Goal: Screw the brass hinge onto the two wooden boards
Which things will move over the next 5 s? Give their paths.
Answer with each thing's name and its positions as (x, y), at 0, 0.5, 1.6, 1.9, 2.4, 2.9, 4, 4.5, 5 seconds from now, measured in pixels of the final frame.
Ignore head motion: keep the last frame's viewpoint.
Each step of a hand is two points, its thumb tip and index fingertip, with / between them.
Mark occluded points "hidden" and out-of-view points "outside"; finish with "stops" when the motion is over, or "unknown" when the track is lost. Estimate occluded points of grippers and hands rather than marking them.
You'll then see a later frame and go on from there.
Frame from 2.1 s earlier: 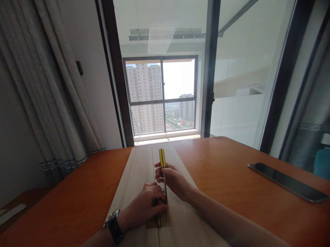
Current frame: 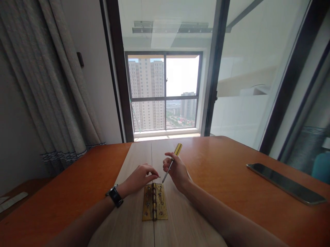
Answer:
yellow and black screwdriver: (172, 162) (172, 162) (171, 162) (172, 163) (170, 161) (159, 168) (151, 178) (146, 184) (146, 185)
left hand: (157, 177)/(159, 180) (160, 180)/(161, 182) (160, 180)/(160, 184) (161, 180)/(161, 185) (154, 173)/(155, 177) (152, 191)/(155, 188) (149, 206)/(142, 195) (149, 208)/(150, 204) (153, 200)/(146, 201)
right hand: (170, 152)/(166, 155) (170, 152)/(166, 156) (169, 153)/(165, 156) (170, 152)/(165, 156) (169, 152)/(165, 158) (154, 170)/(154, 172) (148, 182)/(147, 181) (144, 187)/(146, 189) (140, 195)/(138, 200)

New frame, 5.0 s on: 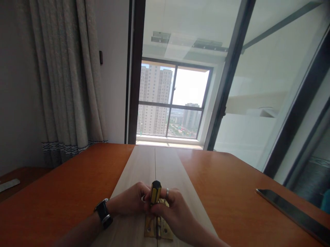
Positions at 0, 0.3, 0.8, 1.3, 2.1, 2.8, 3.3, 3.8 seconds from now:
yellow and black screwdriver: (155, 196) (156, 189) (156, 193) (158, 190) (157, 193) (156, 195) (157, 190) (155, 191)
left hand: (161, 214)/(151, 214) (159, 214)/(154, 212) (160, 221)/(156, 215) (159, 221)/(155, 213) (160, 224)/(157, 213) stops
right hand: (148, 206)/(146, 211) (151, 202)/(147, 199) (151, 205)/(149, 203) (152, 202)/(152, 198) (150, 205)/(153, 201) (151, 206)/(149, 204) (151, 204)/(153, 196) (153, 203)/(153, 194)

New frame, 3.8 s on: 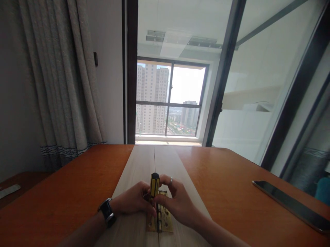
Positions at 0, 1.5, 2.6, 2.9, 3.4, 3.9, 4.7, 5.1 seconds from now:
right hand: (153, 200)/(153, 191) (153, 203)/(155, 182) (151, 199)/(150, 201) (151, 200)/(150, 196) (151, 196)/(150, 199) (150, 201)/(152, 195) (149, 202)/(150, 193) (150, 197)/(148, 199)

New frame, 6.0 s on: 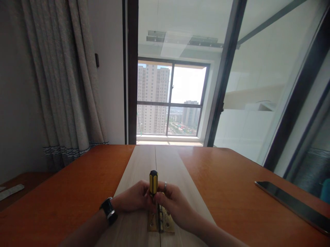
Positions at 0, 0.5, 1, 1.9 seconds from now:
right hand: (154, 196)/(147, 202) (151, 200)/(152, 192) (155, 198)/(151, 201) (151, 199)/(152, 199)

